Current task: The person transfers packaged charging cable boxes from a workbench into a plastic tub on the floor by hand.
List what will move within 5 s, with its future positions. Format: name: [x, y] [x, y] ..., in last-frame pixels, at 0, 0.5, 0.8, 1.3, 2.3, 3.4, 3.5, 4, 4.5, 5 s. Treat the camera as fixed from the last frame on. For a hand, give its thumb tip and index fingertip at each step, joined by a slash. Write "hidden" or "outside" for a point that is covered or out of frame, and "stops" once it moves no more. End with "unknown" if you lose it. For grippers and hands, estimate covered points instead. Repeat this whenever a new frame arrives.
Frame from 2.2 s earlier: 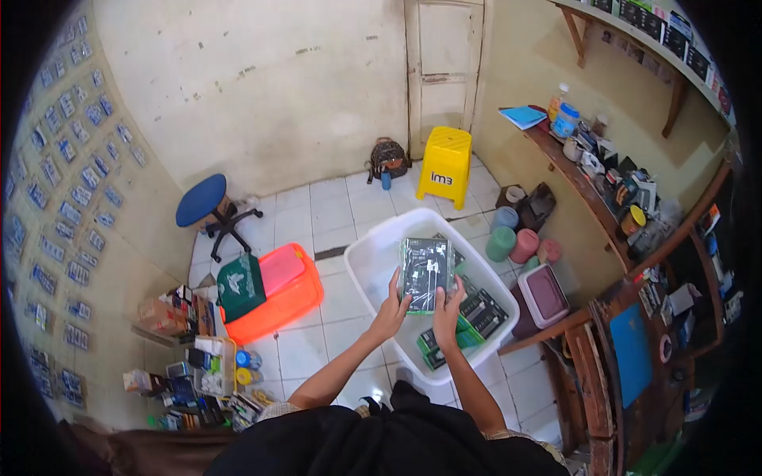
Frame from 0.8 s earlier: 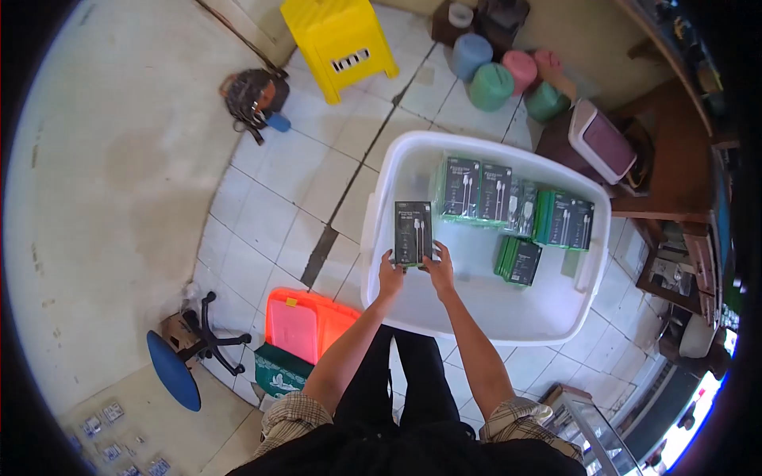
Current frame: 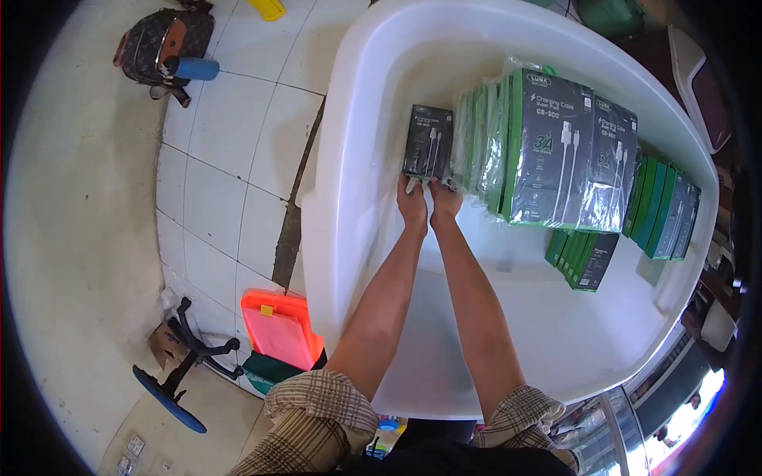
left hand: [417, 184]/[402, 173] [438, 207]/[415, 185] [459, 322]/[421, 266] [408, 448]/[382, 418] [665, 377]/[668, 365] unknown
right hand: [433, 182]/[442, 180] [453, 216]/[455, 201] [549, 313]/[549, 282] [595, 444]/[604, 435] [628, 417]/[626, 412] unknown

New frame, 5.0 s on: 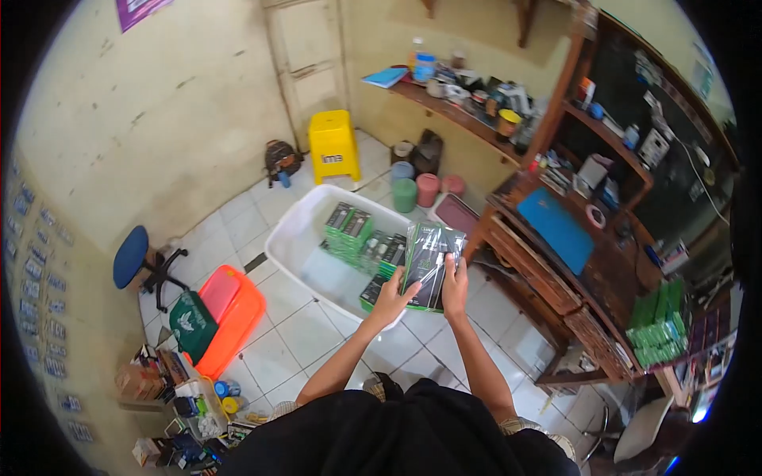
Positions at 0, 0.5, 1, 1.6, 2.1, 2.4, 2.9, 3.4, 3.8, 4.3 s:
black and green charging cable box: [431, 265] [329, 217] [305, 202] [302, 227] [321, 237] [329, 237] [328, 235] [328, 235] [328, 235] hidden
left hand: [418, 280]/[412, 272] [307, 223]/[307, 233] [292, 212]/[291, 213] [290, 238]/[290, 227] [309, 248]/[314, 239] [321, 249]/[321, 242] [313, 243]/[310, 235] [276, 234]/[277, 219] [258, 266]/[260, 255] [323, 298]/[327, 286]
right hand: [452, 257]/[448, 261] [332, 234]/[338, 229] [308, 215]/[318, 211] [301, 243]/[312, 241] [319, 252]/[327, 251] [326, 252]/[330, 254] [322, 251]/[327, 254] [324, 285]/[330, 289] [301, 395]/[304, 399] [367, 416]/[370, 419]

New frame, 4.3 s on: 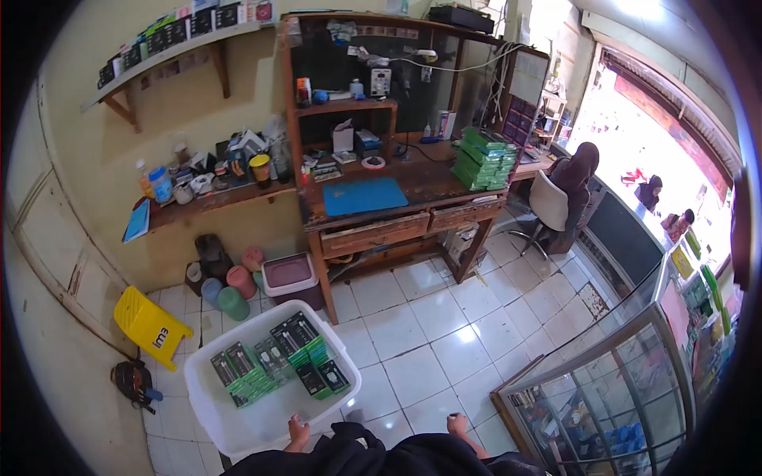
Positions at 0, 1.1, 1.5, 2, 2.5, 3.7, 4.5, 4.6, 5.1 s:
black and green charging cable box: [483, 139] [483, 139] [482, 135] [485, 134] [457, 175] [254, 357] [188, 398] [192, 402] [223, 405]
left hand: [307, 424]/[296, 415] [473, 178]/[471, 175] [484, 141]/[473, 138] [484, 145]/[475, 134] [457, 162]/[445, 150] [255, 369]/[251, 378] [193, 414]/[195, 416] [200, 420]/[201, 419] [230, 422]/[230, 423]
right hand: [446, 419]/[449, 417] [509, 166]/[511, 160] [490, 138]/[495, 132] [493, 138]/[497, 130] [467, 180]/[465, 166] [272, 349]/[263, 339] [206, 407]/[208, 392] [208, 409]/[211, 397] [238, 413]/[242, 409]

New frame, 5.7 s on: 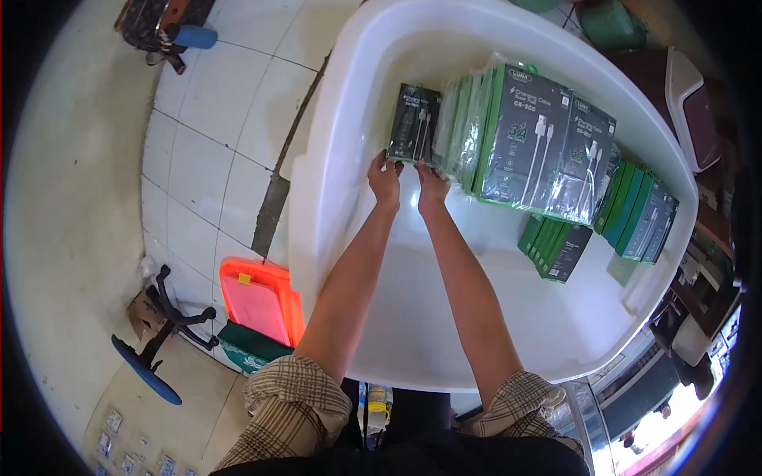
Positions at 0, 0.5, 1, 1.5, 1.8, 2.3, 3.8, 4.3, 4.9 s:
left hand: [391, 159]/[387, 152] [411, 187]/[385, 179] [375, 366]/[343, 324] [403, 411]/[380, 386] [512, 419]/[506, 400] [607, 377]/[605, 360] unknown
right hand: [419, 163]/[430, 159] [433, 205]/[443, 196] [557, 395]/[560, 382] [512, 439]/[510, 436] [518, 434]/[514, 432] [579, 427]/[574, 425] unknown

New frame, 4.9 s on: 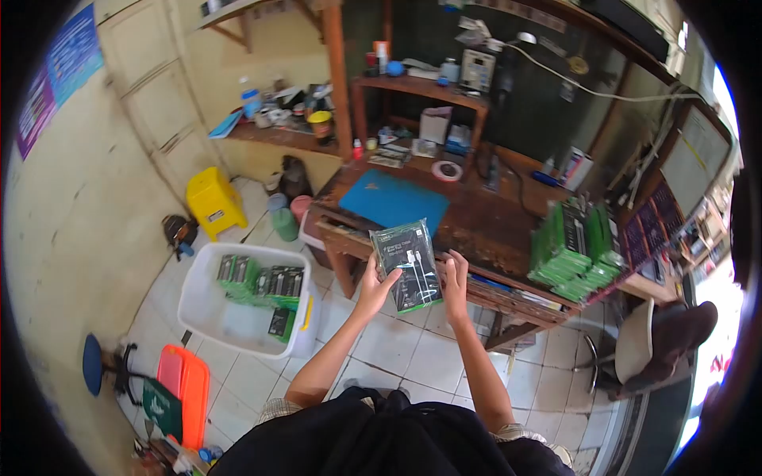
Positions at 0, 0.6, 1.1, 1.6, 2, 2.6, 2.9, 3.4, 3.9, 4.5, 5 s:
black and green charging cable box: [407, 267] [226, 308] [175, 288] [153, 257] [155, 246] [200, 285] [223, 291] [232, 285] stops
left hand: [401, 270]/[387, 247] [215, 313]/[208, 299] [166, 302]/[161, 293] [144, 268]/[143, 262] [147, 255]/[148, 251] [197, 297]/[199, 296] [221, 305]/[220, 304] [230, 296]/[227, 296] [208, 289]/[204, 292] [180, 323]/[179, 313] [208, 354]/[210, 348]
right hand: [450, 262]/[454, 253] [232, 304]/[240, 289] [181, 285]/[188, 275] [161, 260]/[168, 252] [160, 260]/[168, 254] [202, 297]/[210, 294] [223, 302]/[230, 300] [234, 298]/[240, 300] [225, 297]/[232, 302] [233, 380]/[238, 383] [270, 439]/[275, 444]

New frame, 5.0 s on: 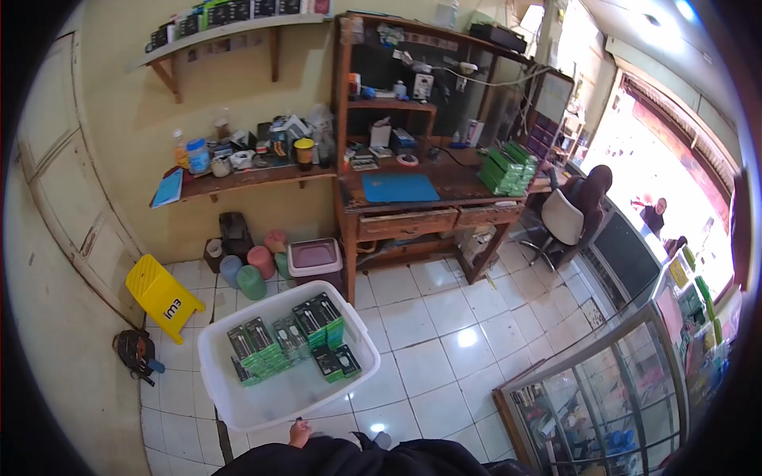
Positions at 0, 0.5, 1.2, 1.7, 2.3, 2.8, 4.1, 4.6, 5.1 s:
black and green charging cable box: [504, 161] [504, 161] [504, 161] [501, 160] [494, 160] [440, 190] [234, 342] [211, 364] [245, 385]
left hand: [310, 428]/[305, 423] [363, 382]/[358, 378] [461, 256]/[460, 252] [503, 157]/[490, 154] [501, 154]/[489, 148] [451, 187]/[438, 184] [229, 359]/[219, 361] [194, 376]/[188, 375] [242, 397]/[230, 390]
right hand: [435, 437]/[440, 437] [463, 388]/[467, 387] [505, 259]/[507, 257] [517, 158]/[520, 152] [511, 157]/[516, 148] [463, 179]/[459, 171] [243, 329]/[237, 316] [220, 372]/[217, 351] [251, 390]/[253, 380]

